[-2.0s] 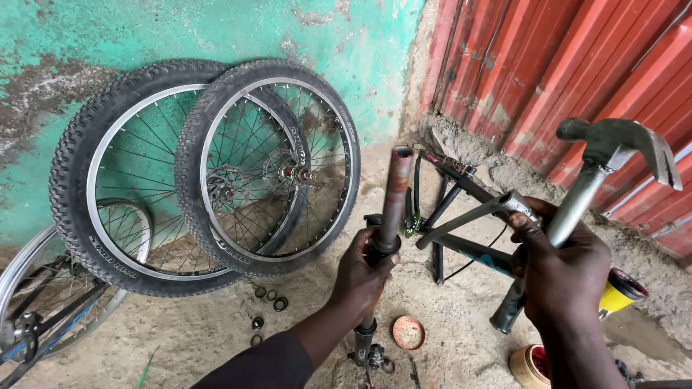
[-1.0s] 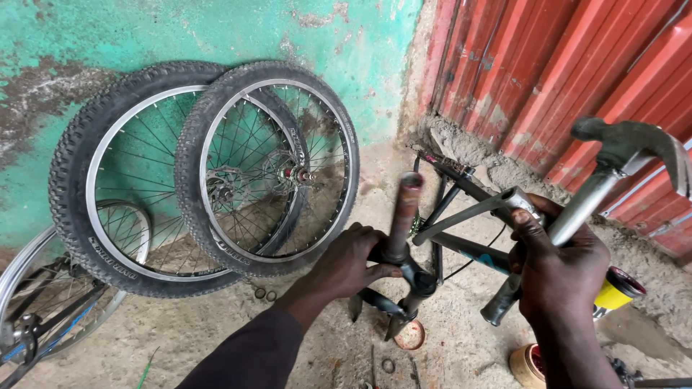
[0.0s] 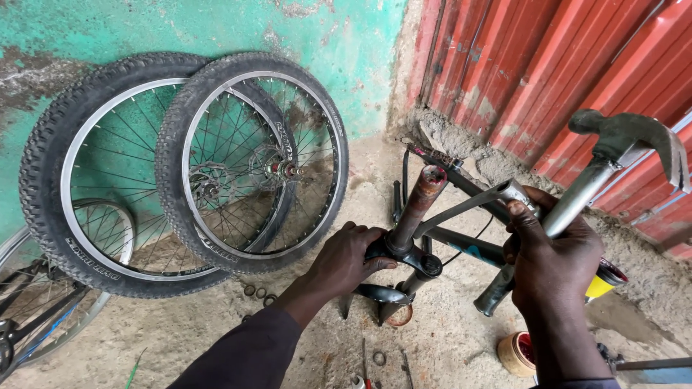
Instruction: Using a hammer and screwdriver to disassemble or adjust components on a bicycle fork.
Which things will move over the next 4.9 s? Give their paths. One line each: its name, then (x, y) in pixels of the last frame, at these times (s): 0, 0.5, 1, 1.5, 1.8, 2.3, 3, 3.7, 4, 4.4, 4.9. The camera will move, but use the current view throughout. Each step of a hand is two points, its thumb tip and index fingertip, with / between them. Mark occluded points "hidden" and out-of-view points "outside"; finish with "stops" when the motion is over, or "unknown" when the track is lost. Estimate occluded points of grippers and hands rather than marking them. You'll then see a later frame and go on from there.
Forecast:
black bicycle suspension fork: (399, 250) (385, 253) (369, 255) (372, 267) (365, 260) (361, 260) (332, 235) (322, 229) (324, 230) (323, 229) (328, 228)
steel claw hammer: (571, 203) (574, 205) (545, 198) (511, 193) (510, 194) (500, 193) (430, 240) (352, 252) (355, 247) (361, 244) (370, 242)
steel socket wrench: (481, 200) (482, 198) (449, 200) (424, 202) (424, 200) (410, 201) (312, 130) (257, 131) (259, 131) (264, 129) (271, 125)
left hand: (392, 267)/(382, 243) (371, 270)/(369, 250) (356, 268)/(352, 247) (395, 261)/(388, 235) (384, 244)/(385, 226) (383, 236)/(389, 201) (332, 158)/(324, 147) (286, 155)/(280, 155) (289, 157)/(284, 156) (295, 156)/(286, 157) (308, 164)/(296, 160)
right hand: (516, 208)/(524, 194) (520, 205)/(526, 192) (484, 210)/(489, 191) (454, 207)/(465, 184) (456, 207)/(464, 185) (438, 212)/(444, 188) (433, 243)/(413, 236) (356, 255)/(349, 236) (359, 249)/(352, 230) (359, 248)/(356, 228) (370, 245)/(362, 229)

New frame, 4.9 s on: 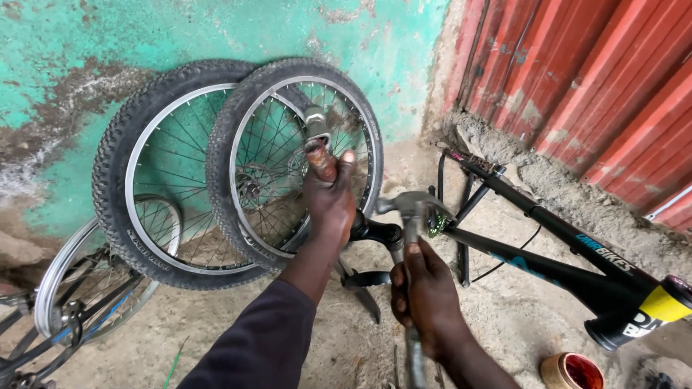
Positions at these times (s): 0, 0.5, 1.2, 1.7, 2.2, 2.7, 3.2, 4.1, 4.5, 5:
black bicycle suspension fork: (369, 230) (385, 232) (383, 230) (380, 227) (379, 232) (367, 239) stops
steel claw hammer: (412, 246) (441, 238) (457, 248) (434, 250) (442, 244) (429, 251) (433, 248) (431, 253) (441, 257) (443, 255)
steel socket wrench: (317, 129) (372, 125) (375, 126) (365, 128) (373, 138) (355, 146) (360, 149) (358, 151) (358, 146) (347, 145)
left hand: (350, 167)/(339, 163) (399, 174)/(392, 176) (398, 165)/(386, 179) (389, 163)/(384, 172) (390, 170)/(384, 176) (372, 168)/(369, 168) (372, 171)/(372, 177) (369, 178)/(373, 177) (368, 178)/(372, 172) (359, 172)/(363, 178)
right hand: (412, 248)/(403, 233) (442, 235)/(424, 230) (463, 252)/(439, 239) (441, 254)/(420, 260) (444, 244)/(421, 241) (432, 252)/(410, 250) (437, 250)/(416, 245) (433, 256)/(414, 251) (444, 262)/(421, 254) (442, 252)/(415, 261)

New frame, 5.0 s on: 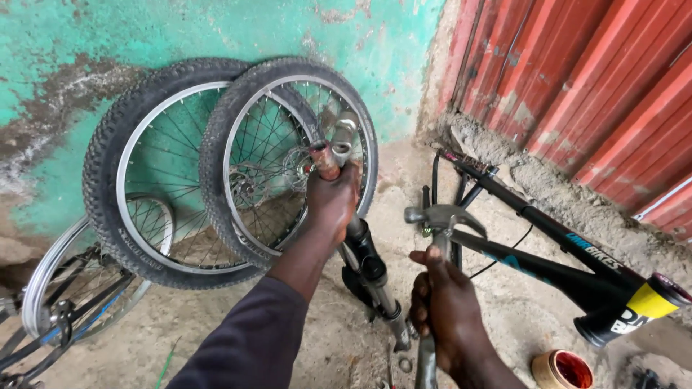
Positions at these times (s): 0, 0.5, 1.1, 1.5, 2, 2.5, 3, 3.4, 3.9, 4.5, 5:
black bicycle suspension fork: (361, 242) (372, 234) (375, 232) (377, 233) (370, 239) (378, 247) (373, 247) (377, 247) (375, 247) (376, 250) (379, 256)
steel claw hammer: (438, 253) (456, 251) (444, 268) (445, 270) (421, 277) (426, 287) (410, 277) (428, 275) (409, 273) (449, 257) (449, 259)
steel socket wrench: (343, 143) (384, 152) (393, 150) (388, 145) (388, 151) (407, 156) (396, 157) (400, 159) (398, 156) (406, 168) (422, 195)
left hand: (354, 169)/(358, 175) (388, 188)/(386, 176) (396, 175)/(384, 182) (392, 168)/(376, 184) (395, 171)/(376, 191) (396, 182)/(389, 187) (385, 180)/(376, 193) (388, 185)/(381, 199) (385, 182)/(378, 194) (391, 191)/(387, 196) (411, 210)/(392, 219)
right hand: (437, 250)/(410, 259) (454, 251)/(431, 261) (455, 268)/(418, 279) (457, 266)/(417, 275) (436, 275)/(396, 287) (428, 283)/(403, 313) (415, 272)/(392, 304) (433, 272)/(408, 292) (412, 266)/(394, 297) (438, 251)/(432, 275) (437, 259)/(425, 270)

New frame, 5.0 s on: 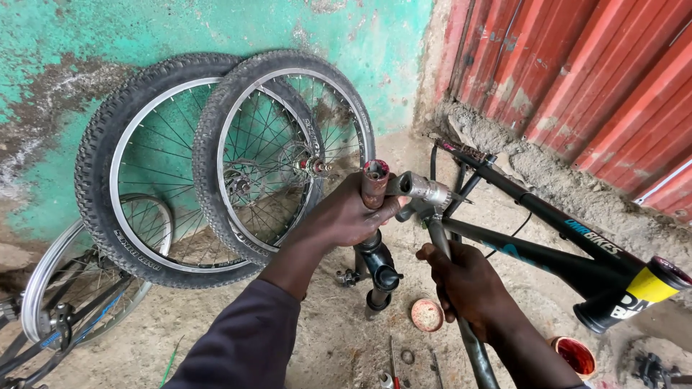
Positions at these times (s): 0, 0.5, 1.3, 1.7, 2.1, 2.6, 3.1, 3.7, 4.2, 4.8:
black bicycle suspension fork: (373, 251) (373, 245) (355, 235) (363, 243) (393, 262) (369, 221) (357, 232) (364, 245) (373, 260) (374, 260)
steel claw hammer: (443, 251) (425, 252) (442, 229) (427, 233) (432, 242) (427, 263) (431, 240) (434, 251) (415, 257) (411, 257)
steel socket wrench: (414, 187) (399, 161) (363, 161) (377, 170) (423, 169) (372, 148) (361, 161) (368, 180) (398, 197) (401, 197)
left hand: (403, 203)/(384, 212) (387, 187)/(387, 192) (360, 181)/(362, 182) (369, 193)/(370, 193) (411, 192)/(400, 205) (376, 173)/(368, 177) (355, 182)/(362, 180) (358, 200)/(364, 203) (383, 213)/(383, 220) (387, 212)/(389, 214)
right hand: (432, 252)/(420, 263) (410, 252)/(406, 248) (435, 227)/(415, 230) (423, 225)/(403, 239) (402, 259)/(408, 252) (404, 267)/(406, 263) (433, 228)/(410, 252) (421, 243)/(409, 262) (386, 253)/(397, 257) (389, 250)/(388, 254)

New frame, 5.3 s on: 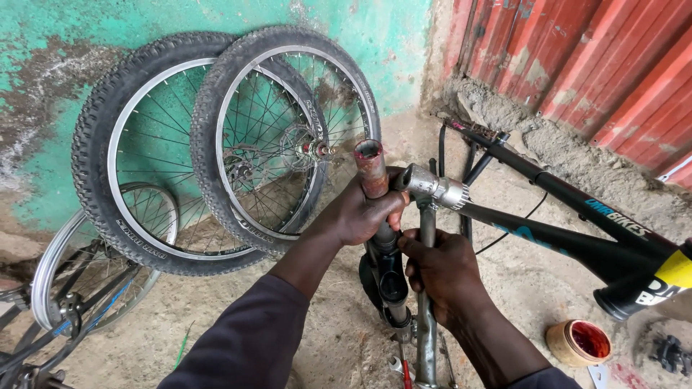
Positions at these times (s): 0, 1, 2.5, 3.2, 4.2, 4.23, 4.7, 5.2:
black bicycle suspension fork: (385, 249) (376, 241) (371, 248) stops
steel claw hammer: (427, 242) (448, 243) (437, 250) (436, 249) (450, 240) (449, 240) (440, 248) (465, 242)
steel socket wrench: (419, 183) (397, 162) (399, 180) (403, 179) (394, 174) (394, 173) (395, 172) (400, 171)
left hand: (400, 200)/(405, 201) (383, 183)/(388, 186) (382, 199)/(388, 199) (384, 200)/(392, 199) (380, 192)/(384, 194) stops
right hand: (404, 241)/(400, 244) (447, 230)/(423, 241) (424, 248)/(409, 255) (421, 250)/(410, 255) (448, 234)/(423, 243) (446, 234)/(421, 243) (444, 232)/(416, 251) (453, 226)/(443, 240)

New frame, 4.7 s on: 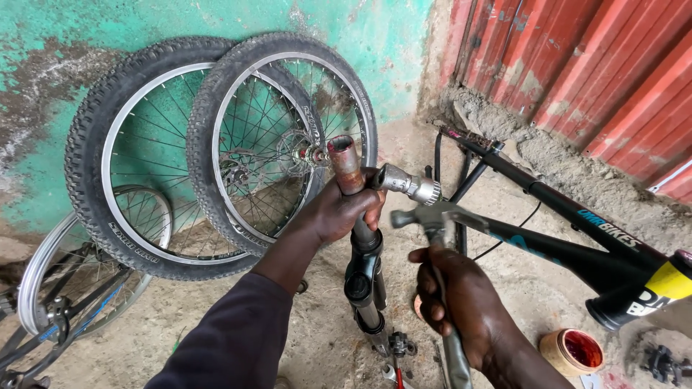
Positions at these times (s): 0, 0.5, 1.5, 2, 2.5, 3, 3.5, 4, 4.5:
black bicycle suspension fork: (365, 250) (369, 252) (364, 235) (378, 230) (384, 229) (397, 233) stops
steel claw hammer: (438, 256) (463, 251) (403, 256) (419, 244) (435, 240) (454, 229) stops
steel socket wrench: (394, 179) (398, 179) (369, 145) (379, 154) (358, 203) (373, 214) (374, 210) (376, 209) (378, 205)
left hand: (379, 198)/(382, 200) (381, 198)/(385, 203) (366, 168)/(368, 180) (405, 196)/(391, 155) (381, 245)/(361, 218) (393, 249)/(371, 237) (385, 221)/(370, 230) (383, 220)/(373, 227) (379, 216)/(372, 220)
right hand: (442, 240)/(413, 259) (450, 234)/(440, 248) (364, 269)/(388, 259) (393, 254)/(405, 239) (405, 247)/(415, 231) (427, 226)/(444, 220) stops

